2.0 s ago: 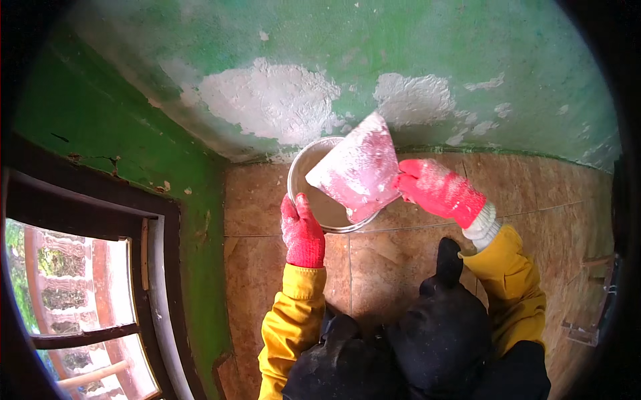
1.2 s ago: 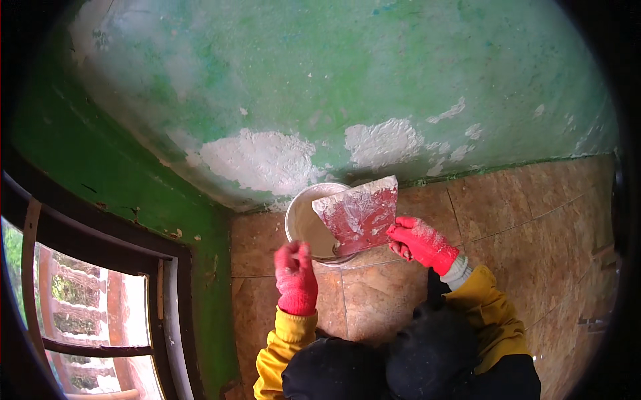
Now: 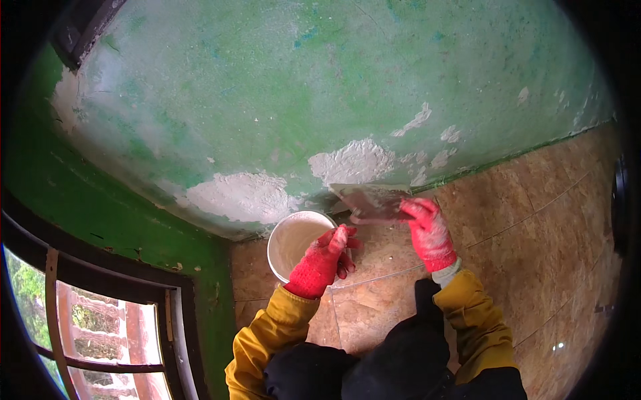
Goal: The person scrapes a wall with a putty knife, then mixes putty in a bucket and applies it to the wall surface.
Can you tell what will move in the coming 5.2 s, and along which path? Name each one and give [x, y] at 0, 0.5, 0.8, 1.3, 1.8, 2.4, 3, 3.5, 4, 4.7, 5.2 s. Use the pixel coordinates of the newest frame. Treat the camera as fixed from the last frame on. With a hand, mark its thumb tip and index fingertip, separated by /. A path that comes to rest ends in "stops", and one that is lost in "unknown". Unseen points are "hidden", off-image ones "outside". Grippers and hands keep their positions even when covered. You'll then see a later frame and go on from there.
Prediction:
white plastic putty bucket: [302, 247] [302, 247] [302, 247] [302, 247] [309, 253] [302, 272] [298, 271] [293, 275] [294, 274] [275, 284] [268, 286]
wide red plastic scraper: [373, 202] [386, 173] [394, 176] [391, 178] [384, 175] [397, 172] [370, 173] [358, 211] [285, 265] [262, 290] [256, 287]
left hand: [341, 228]/[355, 235] [304, 252]/[306, 247] [295, 254]/[293, 246] [285, 256]/[267, 243] [279, 264]/[275, 254] [271, 282]/[268, 272] [270, 282]/[266, 273] [263, 285]/[260, 278] [262, 278]/[263, 271] [250, 299]/[245, 290] [247, 304]/[242, 295]
right hand: [406, 221]/[401, 207] [414, 183]/[412, 177] [422, 184]/[420, 182] [419, 184]/[418, 181] [413, 179]/[412, 177] [425, 175]/[425, 168] [401, 175]/[401, 172] [399, 212]/[394, 202] [318, 266]/[304, 259] [275, 285]/[273, 274] [265, 281]/[268, 272]

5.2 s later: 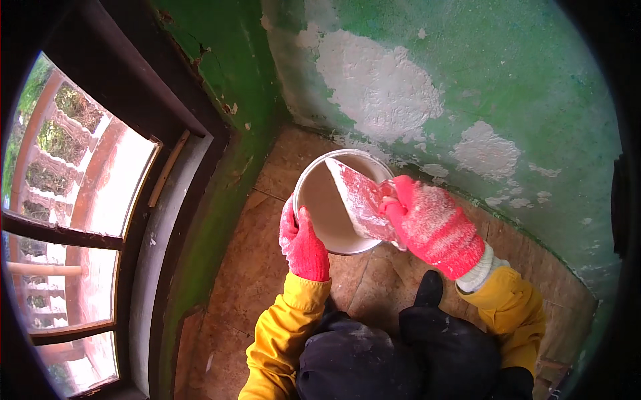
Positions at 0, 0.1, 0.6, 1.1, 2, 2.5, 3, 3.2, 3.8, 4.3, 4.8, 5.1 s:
white plastic putty bucket: [343, 202] [344, 203] [344, 199] [343, 194] [346, 195] [346, 198] [358, 208] [359, 206] [347, 173] [371, 168] hidden hidden
wide red plastic scraper: [365, 202] [367, 203] [363, 199] [380, 194] [384, 213] [366, 214] [363, 216] [358, 209] [418, 172] [481, 208] [578, 239] hidden
left hand: [304, 210]/[299, 195] [305, 211]/[300, 196] [308, 206]/[302, 192] [309, 199]/[305, 185] [310, 206]/[305, 192] [313, 213]/[306, 197] [322, 219]/[312, 200] [322, 214]/[313, 197] [312, 166]/[312, 159] [335, 211]/[322, 190] [577, 257]/[559, 257] unknown
right hand: [390, 205]/[396, 194] [393, 203]/[399, 193] [385, 206]/[392, 199] [406, 177]/[411, 172] [407, 188]/[403, 175] [382, 178]/[387, 184] [383, 211]/[381, 209] [380, 212]/[375, 199] [453, 166]/[445, 161] [505, 220]/[498, 212] [580, 256]/[569, 245] unknown

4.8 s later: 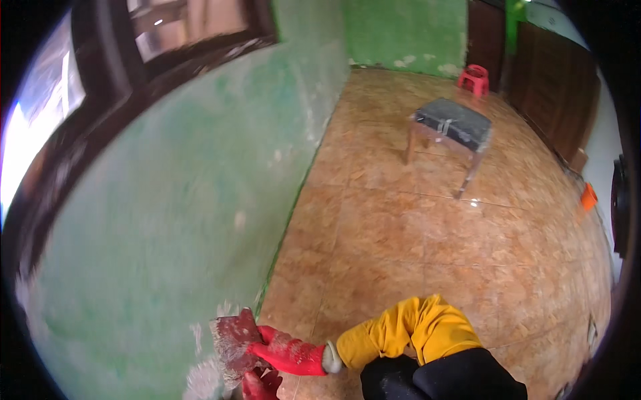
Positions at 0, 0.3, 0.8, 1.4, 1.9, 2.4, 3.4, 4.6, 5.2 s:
wide red plastic scraper: [237, 343] [404, 225] [545, 105] hidden hidden hidden [596, 143] [595, 150] [596, 150]
left hand: [248, 374]/[259, 360] [425, 250]/[420, 264] [568, 134]/[563, 142] unknown
right hand: [250, 350]/[248, 343] [415, 247]/[396, 253] [567, 198]/[555, 195] unknown

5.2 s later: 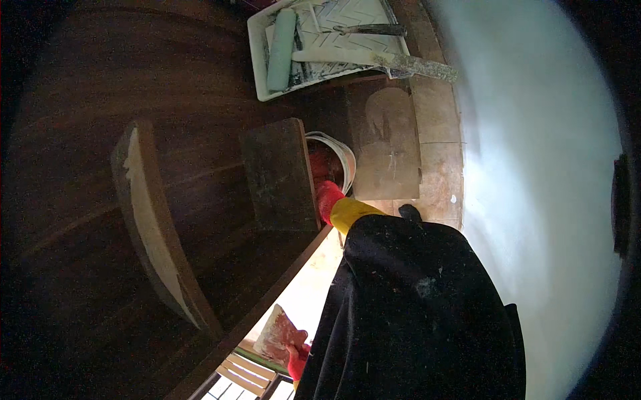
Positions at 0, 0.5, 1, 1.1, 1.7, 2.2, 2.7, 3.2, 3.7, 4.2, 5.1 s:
wide red plastic scraper: [278, 336] [287, 328] [294, 307] [293, 309] [303, 324] [308, 366] [247, 365] [241, 362] [209, 339] [204, 346] [199, 321]
narrow metal putty knife with dark handle: hidden hidden [384, 126] [387, 120] [414, 115] [307, 282] [228, 308] [203, 323] [186, 298] [179, 323] [194, 314]
left hand: [286, 343]/[296, 337] [289, 341]/[299, 332] [306, 312]/[309, 306] [305, 315]/[307, 307] [312, 330]/[312, 323] [313, 365]/[313, 360] [251, 367]/[253, 362] [243, 365]/[244, 362] [215, 342]/[213, 342] [204, 348]/[206, 345] [200, 325]/[201, 322]
right hand: [321, 206]/[322, 206] [338, 179]/[335, 175] [391, 123]/[389, 122] [392, 117]/[394, 113] [427, 141]/[428, 131] [323, 276]/[321, 278] [237, 310]/[235, 306] [202, 321]/[206, 322] [189, 299]/[190, 299] [181, 324]/[182, 323] [193, 313]/[193, 311]

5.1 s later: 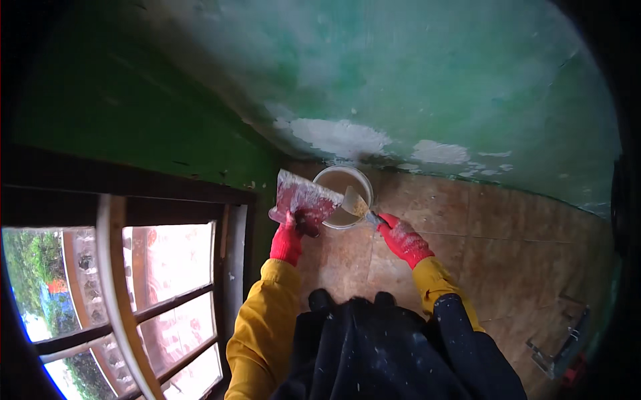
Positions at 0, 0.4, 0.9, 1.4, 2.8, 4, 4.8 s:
wide red plastic scraper: [304, 201] [313, 166] [316, 174] [306, 176] [303, 207] [332, 172] [345, 176]
narrow metal putty knife with dark handle: [363, 209] [356, 194] [349, 185] [344, 185] [349, 197] [358, 214] [380, 215]
left hand: [288, 214]/[300, 209] [295, 178]/[300, 170] [291, 180]/[301, 168] [284, 187]/[294, 175] [291, 226]/[295, 216] [298, 180]/[317, 169] [312, 179]/[324, 173]
right hand: [383, 225]/[383, 219] [371, 201]/[373, 194] [363, 188]/[364, 185] [362, 191]/[361, 186] [366, 203]/[359, 192] [379, 225]/[370, 215] [392, 235]/[390, 221]

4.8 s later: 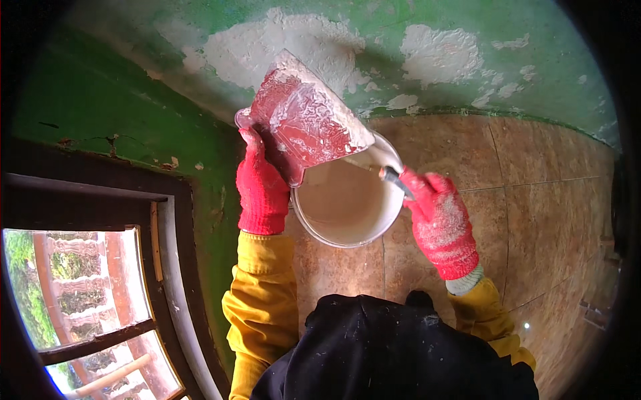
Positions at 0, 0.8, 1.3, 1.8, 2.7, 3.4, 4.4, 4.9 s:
wide red plastic scraper: [303, 117] [347, 139] [357, 136] [343, 135] [333, 133] [319, 132] [314, 138] [322, 147]
narrow metal putty knife with dark handle: [382, 171] hidden hidden [380, 202] hidden hidden hidden hidden
left hand: [243, 129]/[271, 124] [277, 145]/[291, 139] [295, 136]/[314, 132] [278, 137]/[296, 128] [266, 135]/[281, 122] [252, 138]/[266, 121] [247, 141]/[260, 121] [249, 140]/[267, 122]
right hand: [411, 203]/[403, 176] [388, 203]/[387, 189] [401, 205]/[398, 197] [392, 211]/[389, 202] [354, 209]/[349, 200] [348, 220]/[350, 210] [335, 224]/[336, 211] [370, 221]/[362, 199]

